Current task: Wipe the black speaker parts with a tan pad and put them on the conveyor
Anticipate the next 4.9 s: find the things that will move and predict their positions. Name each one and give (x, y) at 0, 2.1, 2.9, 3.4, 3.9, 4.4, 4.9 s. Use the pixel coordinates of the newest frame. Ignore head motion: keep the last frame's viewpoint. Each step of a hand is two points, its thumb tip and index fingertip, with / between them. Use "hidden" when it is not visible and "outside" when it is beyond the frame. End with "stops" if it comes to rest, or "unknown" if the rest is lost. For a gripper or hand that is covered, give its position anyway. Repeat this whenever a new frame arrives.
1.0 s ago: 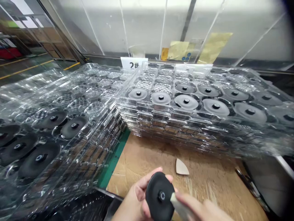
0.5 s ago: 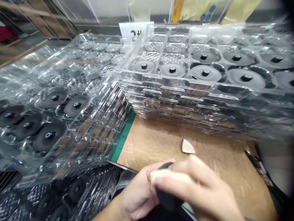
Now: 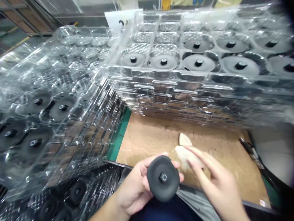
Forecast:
black round speaker part: (163, 178) (169, 195) (171, 195) (168, 184) (165, 173) (160, 168) (174, 187)
tan wedge-shaped pad: (186, 157) (162, 217) (177, 191) (170, 200) (193, 189) (169, 200) (193, 183)
left hand: (159, 185)/(172, 157) (172, 194)/(182, 173) (177, 199)/(183, 177) unknown
right hand: (186, 166)/(179, 153) (187, 216)/(160, 199) (198, 203)/(172, 190) (190, 217)/(165, 193) (195, 191)/(187, 176) (174, 200)/(161, 181) (196, 203)/(179, 180)

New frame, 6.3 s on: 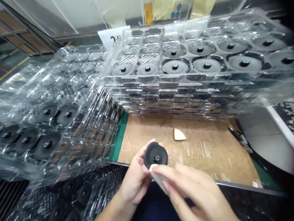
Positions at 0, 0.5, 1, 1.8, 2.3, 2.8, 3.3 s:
black round speaker part: (156, 157) (165, 167) (166, 169) (168, 173) (166, 184) outside hidden
tan wedge-shaped pad: (158, 177) (172, 156) (168, 151) (165, 147) stops
left hand: (160, 165)/(160, 143) (162, 167)/(166, 148) unknown
right hand: (166, 175)/(152, 163) (178, 174)/(165, 158) (171, 163)/(156, 162) (179, 153)/(174, 147) (178, 193)/(171, 183) outside unknown

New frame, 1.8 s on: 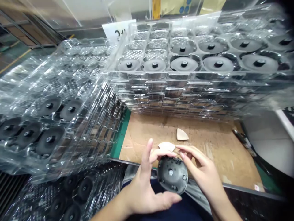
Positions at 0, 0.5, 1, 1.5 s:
black round speaker part: (172, 175) (171, 186) outside hidden
left hand: (178, 205)/(150, 141) outside/(160, 143) outside/(177, 160) unknown
right hand: (182, 155)/(178, 149) (183, 197)/(177, 186) outside unknown

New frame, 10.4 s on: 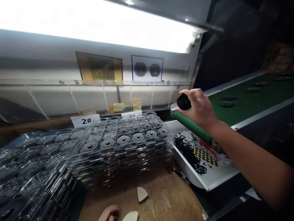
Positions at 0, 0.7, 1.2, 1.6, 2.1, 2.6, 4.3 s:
black round speaker part: (184, 102) hidden (167, 211) (135, 217) outside (105, 214) (118, 211)
tan wedge-shaped pad: (131, 217) (131, 217) (131, 217) (131, 217) (131, 217) (113, 196) (104, 207)

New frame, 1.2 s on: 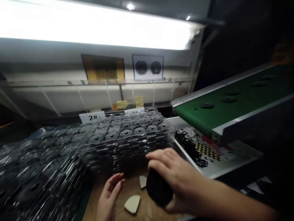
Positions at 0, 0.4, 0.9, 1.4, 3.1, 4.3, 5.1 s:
black round speaker part: (159, 186) (134, 194) (112, 201) (110, 194) (121, 191) (109, 196) (126, 187)
tan wedge-shaped pad: (132, 204) (132, 204) (132, 204) (117, 181) (108, 186) (112, 201) (143, 176)

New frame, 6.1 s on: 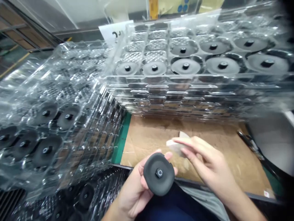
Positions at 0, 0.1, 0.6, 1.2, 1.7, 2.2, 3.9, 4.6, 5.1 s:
black round speaker part: (159, 174) (151, 172) (148, 173) (148, 169) (162, 170) (160, 164) (168, 179) (174, 180) hidden
tan wedge-shaped pad: (177, 147) (173, 155) (143, 158) (170, 189) (179, 172) (194, 183) (179, 146) (177, 173) (156, 200)
left hand: (154, 181)/(162, 153) (143, 182)/(155, 153) (138, 179)/(152, 153) (144, 179)/(149, 149) (160, 178)/(161, 149) (160, 172)/(155, 144) (165, 185)/(172, 160) (175, 184)/(178, 162) unknown
right hand: (182, 156)/(171, 148) (176, 158)/(168, 150) (161, 175)/(146, 162) (174, 182)/(167, 176) (185, 173)/(171, 162) (195, 183)/(188, 174) (184, 154)/(175, 144) (192, 181)/(171, 177) (181, 196)/(164, 195)

